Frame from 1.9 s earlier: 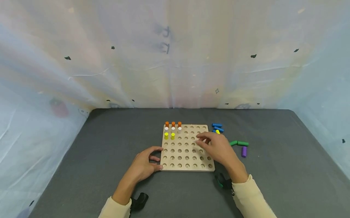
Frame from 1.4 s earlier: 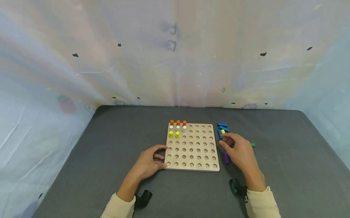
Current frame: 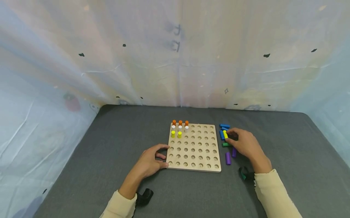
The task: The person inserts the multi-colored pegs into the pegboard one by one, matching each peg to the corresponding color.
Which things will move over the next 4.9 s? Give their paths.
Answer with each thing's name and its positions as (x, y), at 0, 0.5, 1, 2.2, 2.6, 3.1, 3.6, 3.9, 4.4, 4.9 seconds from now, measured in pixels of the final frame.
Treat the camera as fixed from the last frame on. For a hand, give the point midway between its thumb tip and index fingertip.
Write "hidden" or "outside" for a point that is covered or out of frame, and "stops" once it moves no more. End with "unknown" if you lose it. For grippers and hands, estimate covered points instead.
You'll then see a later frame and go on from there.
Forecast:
yellow peg: (226, 135) (228, 134) (239, 137) (239, 145) (238, 143) (217, 138) (194, 137) (191, 133) (186, 133) (186, 134)
right hand: (225, 136) (230, 137) (236, 136) (235, 147) (233, 144) (213, 141) (189, 141) (186, 136) (182, 135) (183, 136)

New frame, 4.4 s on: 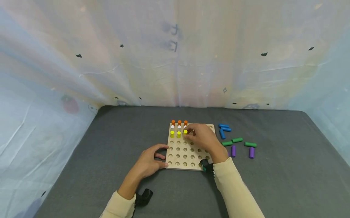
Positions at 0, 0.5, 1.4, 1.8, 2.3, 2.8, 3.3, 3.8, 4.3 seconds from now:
blue peg: (224, 126) (224, 126) (224, 126) (224, 126) (223, 128) (220, 129) (222, 136) (221, 138) (194, 146)
blue peg: (222, 134) (222, 134) (222, 134) (222, 134) (222, 134) (222, 134) (221, 143) stops
green peg: (227, 144) (227, 144) (227, 144) (227, 144) (227, 144) (227, 144) (229, 148) (231, 150) (231, 150)
purple peg: (234, 151) (234, 151) (234, 151) (234, 151) (234, 151) (234, 151) (235, 152) (240, 157) (240, 154)
right hand: (181, 135) (182, 136) (214, 125) (222, 126) (222, 130) (219, 131) (218, 138) (217, 141) (190, 148)

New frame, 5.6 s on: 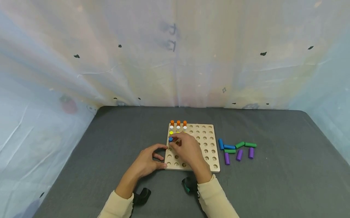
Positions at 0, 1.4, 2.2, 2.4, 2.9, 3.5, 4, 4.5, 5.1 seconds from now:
blue peg: (230, 147) (230, 147) (230, 147) (230, 147) (227, 146) (229, 143) (226, 141) (203, 140) (180, 140)
right hand: (167, 141) (170, 143) (222, 142) (226, 143) (225, 146) (224, 143) (222, 143) (199, 142) (176, 143)

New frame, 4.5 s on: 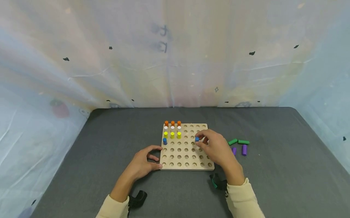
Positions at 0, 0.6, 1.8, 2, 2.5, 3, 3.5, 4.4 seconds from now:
blue peg: (197, 139) (175, 140) (172, 141) stops
blue peg: (216, 143) (216, 143) (216, 143) (216, 143) (216, 143) (217, 142) (219, 143) (223, 143)
right hand: (194, 142) (171, 143) (188, 144) (201, 147) (215, 145) (216, 148) (220, 145) (221, 144)

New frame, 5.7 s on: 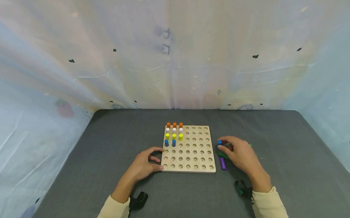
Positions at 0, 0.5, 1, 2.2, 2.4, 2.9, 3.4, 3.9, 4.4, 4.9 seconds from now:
blue peg: (220, 143) (200, 143) (185, 142) (181, 142) stops
right hand: (216, 145) (197, 145) (181, 144) (177, 144) (177, 144) (188, 143) (222, 144) (242, 145) (242, 146) (238, 150)

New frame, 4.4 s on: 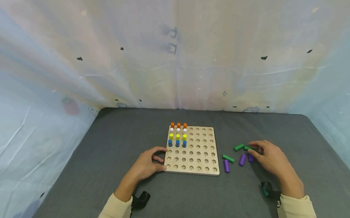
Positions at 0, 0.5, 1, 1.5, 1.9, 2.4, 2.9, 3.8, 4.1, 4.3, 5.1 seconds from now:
green peg: (249, 149) (246, 151) (247, 148) (249, 147) (248, 147) (248, 146) (245, 145) (197, 145) (184, 146) (178, 146) (170, 148)
right hand: (247, 149) (242, 153) (245, 151) (246, 150) (245, 150) (245, 149) (241, 147) (193, 148) (180, 149) (174, 149) (167, 150)

